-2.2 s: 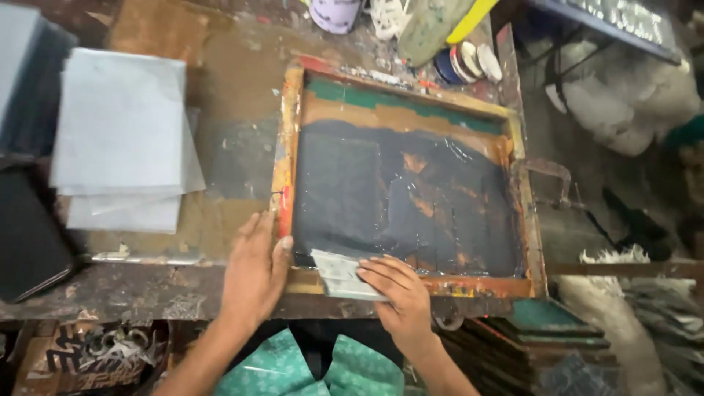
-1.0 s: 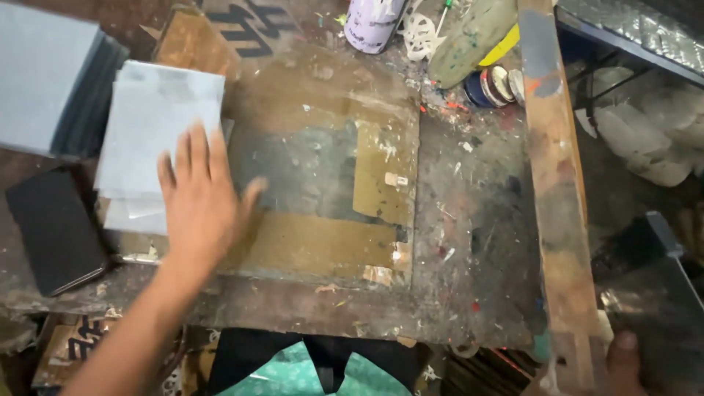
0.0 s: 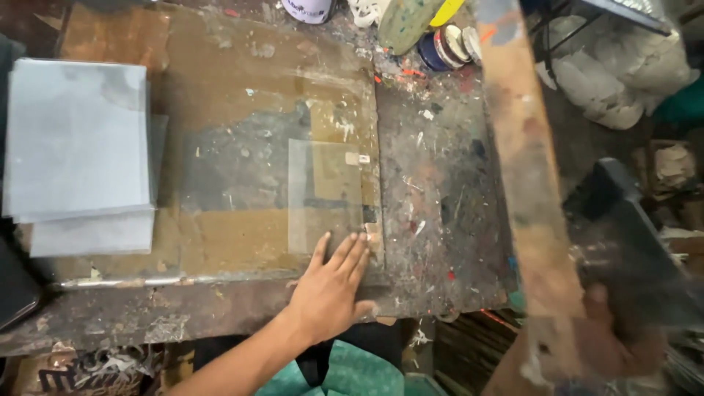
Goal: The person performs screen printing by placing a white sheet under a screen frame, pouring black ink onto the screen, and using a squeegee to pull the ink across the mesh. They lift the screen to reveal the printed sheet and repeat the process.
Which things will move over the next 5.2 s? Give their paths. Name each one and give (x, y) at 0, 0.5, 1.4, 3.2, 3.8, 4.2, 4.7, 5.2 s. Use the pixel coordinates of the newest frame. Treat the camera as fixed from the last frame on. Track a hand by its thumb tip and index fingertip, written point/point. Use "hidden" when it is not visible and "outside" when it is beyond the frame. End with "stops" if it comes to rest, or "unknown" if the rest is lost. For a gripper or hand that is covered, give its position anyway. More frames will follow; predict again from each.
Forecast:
wooden screen printing frame: (539, 187) (399, 184) (393, 174) (555, 157) (544, 168) (480, 166) (397, 178) (398, 179)
flat metal squeegee: (627, 242) (436, 247) (336, 270) (637, 224) (636, 236) (555, 249) (396, 255) (330, 175)
translucent plastic sheet: (324, 198) hidden hidden outside stops
translucent plastic sheet: hidden hidden hidden (186, 151) (331, 154) (339, 191) hidden hidden
left hand: (373, 307)/(364, 247) (270, 227)/(258, 203) (311, 309)/(311, 276) (182, 217)/(180, 190) (381, 232)/(367, 183) (374, 271)/(367, 224) (282, 231)/(249, 204) (318, 196)/(313, 172)
right hand: (581, 282)/(593, 267) (450, 269)/(448, 247) (364, 296)/(345, 275) (622, 333)/(621, 321) (588, 326)/(595, 318) (546, 260)/(572, 252) (421, 273)/(412, 248) (351, 196)/(340, 173)

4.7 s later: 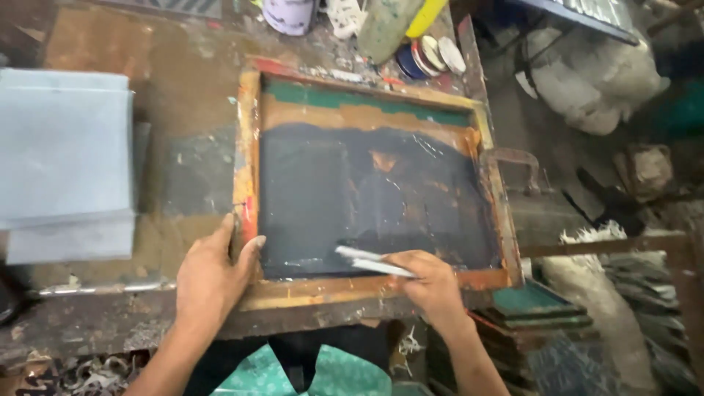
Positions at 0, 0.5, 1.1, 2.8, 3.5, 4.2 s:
wooden screen printing frame: (372, 187) (374, 189) (364, 187) (511, 141) (447, 165) (379, 191)
flat metal squeegee: (374, 262) (309, 187) (335, 285) (595, 224) (477, 247) (386, 265)
translucent plastic sheet: hidden hidden hidden (199, 186) (316, 197) hidden
left hand: (261, 240)/(230, 215) (297, 206)/(292, 184) (249, 263)/(227, 235) (246, 254)/(241, 224) (365, 307)/(354, 251) (261, 238)/(241, 220)
right hand: (399, 278)/(389, 254) (330, 207)/(319, 185) (367, 305)/(351, 278) (574, 285)/(576, 278) unknown

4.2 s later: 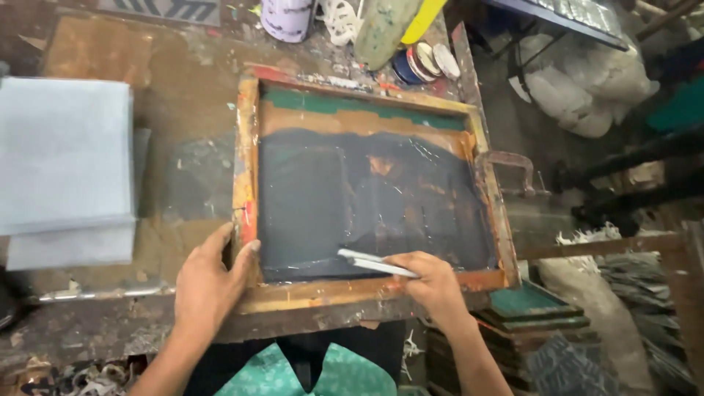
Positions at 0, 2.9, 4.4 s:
wooden screen printing frame: (368, 189) hidden (482, 182)
flat metal squeegee: (376, 263) hidden (573, 230)
translucent plastic sheet: hidden (204, 176) (304, 192)
left hand: (250, 237)/(231, 219) (236, 249)/(236, 208) (345, 237)/(324, 189)

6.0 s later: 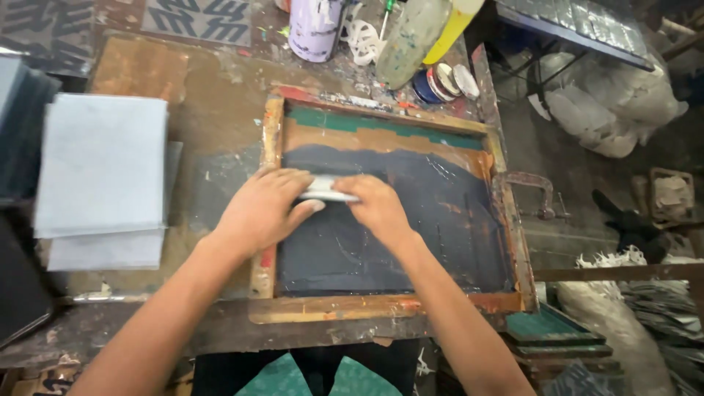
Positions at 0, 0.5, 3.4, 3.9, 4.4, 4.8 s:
wooden screen printing frame: (391, 207) (391, 207) (524, 188) (522, 194) (521, 200) (418, 192)
flat metal squeegee: (327, 188) (330, 292) (616, 259) (614, 257) (611, 254) (471, 246)
translucent plastic sheet: hidden hidden (328, 185) (317, 177) (332, 212) hidden
left hand: (310, 201)/(304, 176) (310, 320)/(309, 290) (377, 267)/(365, 213) (379, 244)/(365, 198) (369, 321)/(367, 261) (290, 252)/(294, 203)
right hand: (353, 208)/(339, 190) (357, 310)/(339, 286) (656, 318)/(666, 305) unknown

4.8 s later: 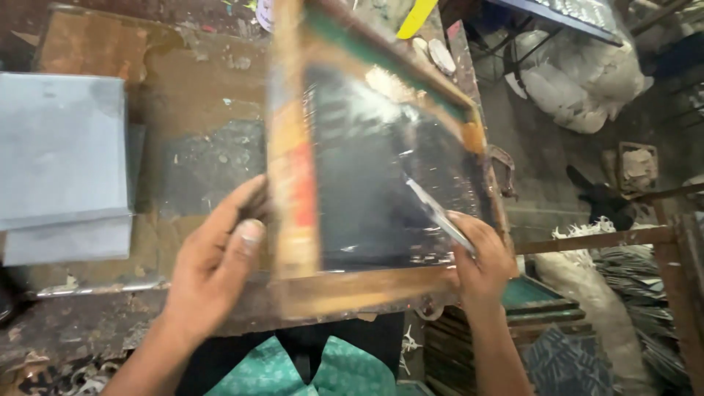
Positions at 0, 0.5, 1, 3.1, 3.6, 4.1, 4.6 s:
wooden screen printing frame: (385, 165) (373, 185) (365, 166) (496, 147) (481, 157) (478, 163) (478, 164)
flat metal squeegee: (440, 215) (360, 248) (298, 178) (582, 208) (578, 215) (571, 211) (564, 209)
translucent plastic sheet: hidden hidden hidden (167, 162) (294, 157) (295, 126) (297, 193)
left hand: (255, 228)/(257, 181) (257, 229)/(236, 207) (290, 205)/(284, 180) (197, 234)/(195, 193) (351, 238)/(334, 188) (351, 200)/(332, 158) (346, 301)/(337, 252)
right hand: (458, 236)/(461, 214) (385, 257)/(375, 241) (334, 200)/(313, 175) (570, 277)/(580, 260) (552, 256)/(574, 240) (552, 245)/(568, 233) (537, 245)/(556, 229)

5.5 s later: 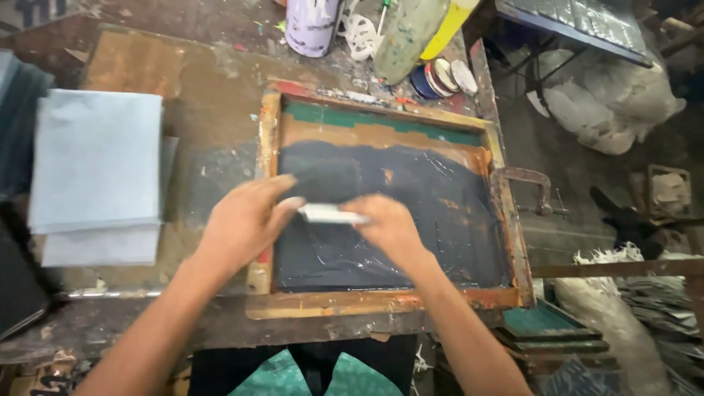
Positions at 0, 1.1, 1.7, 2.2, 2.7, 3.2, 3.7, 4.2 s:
wooden screen printing frame: (387, 204) (381, 192) (446, 163) (502, 169) (532, 172) (500, 191) (494, 194) (370, 199)
flat metal squeegee: (332, 213) (398, 282) hidden hidden hidden (600, 254) (591, 252) (414, 263)
translucent plastic sheet: hidden hidden hidden (282, 192) (166, 31) stops
translucent plastic sheet: hidden hidden hidden hidden (142, 189) (291, 187) (309, 217) hidden
left hand: (296, 204)/(289, 180) (266, 263)/(247, 227) (399, 252)/(394, 236) (254, 215)/(244, 217) (164, 228)/(138, 187) (340, 257)/(325, 210) (356, 324)/(347, 272) (252, 243)/(235, 222)
right hand: (357, 228)/(345, 209) (410, 298)/(410, 280) unknown

